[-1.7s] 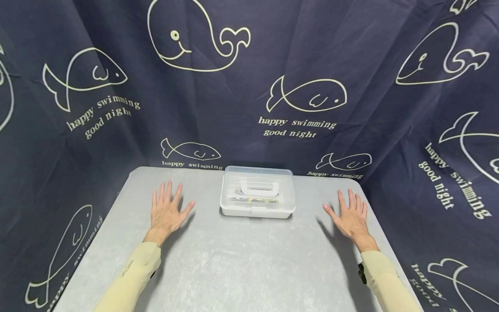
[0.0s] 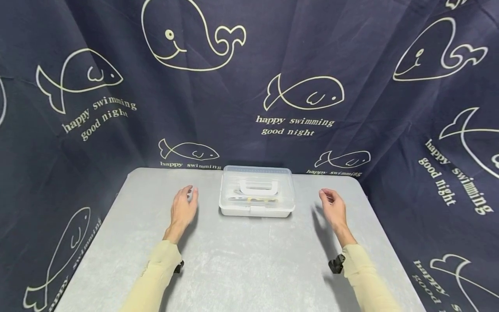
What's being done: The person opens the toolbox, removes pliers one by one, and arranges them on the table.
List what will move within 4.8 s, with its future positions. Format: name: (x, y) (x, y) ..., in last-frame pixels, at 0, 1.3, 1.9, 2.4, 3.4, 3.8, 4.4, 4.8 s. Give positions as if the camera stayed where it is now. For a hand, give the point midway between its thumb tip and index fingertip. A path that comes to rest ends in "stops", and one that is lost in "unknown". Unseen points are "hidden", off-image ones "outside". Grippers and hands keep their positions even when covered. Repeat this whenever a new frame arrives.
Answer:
white plastic toolbox with clear lid: (257, 192) (257, 192) (257, 192) (257, 191) (257, 195) (256, 198) (256, 202) (256, 205)
left hand: (198, 187) (215, 188) (223, 188) (225, 188) (225, 190) (224, 193) (223, 198) (222, 201)
right hand: (328, 191) (307, 191) (300, 190) (298, 190) (298, 193) (298, 196) (300, 201) (299, 204)

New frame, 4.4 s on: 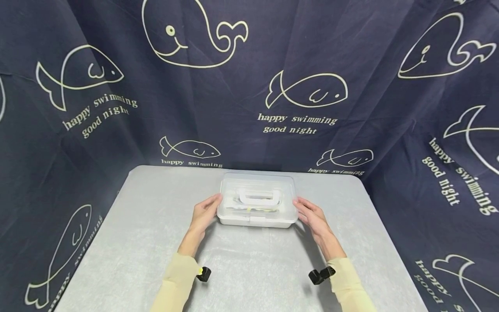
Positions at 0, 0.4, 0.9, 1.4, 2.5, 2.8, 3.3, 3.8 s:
white plastic toolbox with clear lid: (257, 201) (257, 204) (257, 209) (256, 214) (256, 226) (256, 229) (255, 234) (255, 240)
left hand: (224, 196) (224, 200) (223, 203) (222, 208) (219, 222) (217, 227) (216, 231) (216, 237)
right hand: (302, 200) (301, 204) (302, 207) (302, 213) (304, 226) (304, 229) (304, 236) (306, 242)

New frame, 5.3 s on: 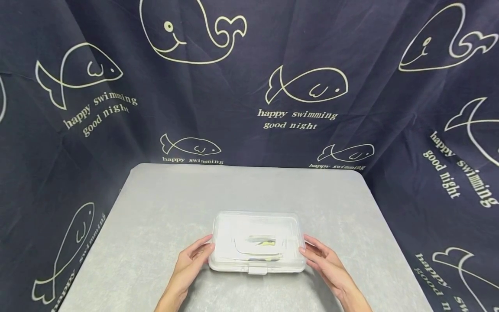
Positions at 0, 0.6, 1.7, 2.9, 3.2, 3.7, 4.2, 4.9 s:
right hand: (308, 244) (308, 244) (308, 241) (308, 245) (310, 248) (310, 254) (300, 266) (278, 281)

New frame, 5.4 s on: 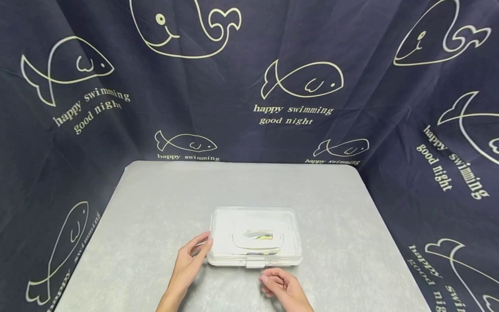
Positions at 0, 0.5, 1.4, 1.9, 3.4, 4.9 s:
right hand: (267, 277) (267, 271) (269, 268) (269, 265) (263, 259) (262, 260)

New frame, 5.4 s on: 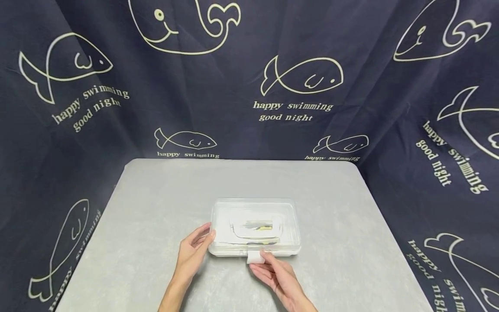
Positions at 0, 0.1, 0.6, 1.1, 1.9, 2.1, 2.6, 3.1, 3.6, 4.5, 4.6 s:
right hand: (264, 256) (264, 257) (263, 259) (263, 259) (277, 261) (282, 260) (297, 257) (302, 244) (301, 239) (305, 226) (305, 224)

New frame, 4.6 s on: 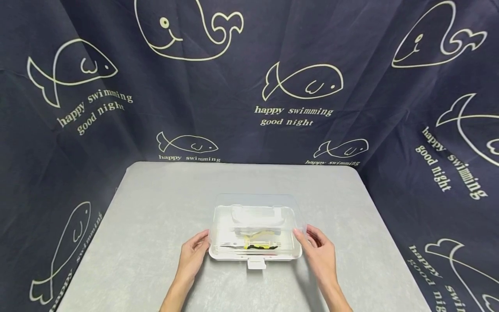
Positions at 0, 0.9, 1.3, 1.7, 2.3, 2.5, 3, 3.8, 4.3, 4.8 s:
white plastic toolbox with clear lid: (256, 230) (256, 228) (256, 227) (256, 227) (256, 227) (256, 227) (256, 226) (256, 223) (256, 220) (255, 219)
right hand: (305, 228) (305, 217) (305, 213) (304, 210) (294, 221) (295, 218) (295, 206) (296, 190) (295, 179) (295, 172)

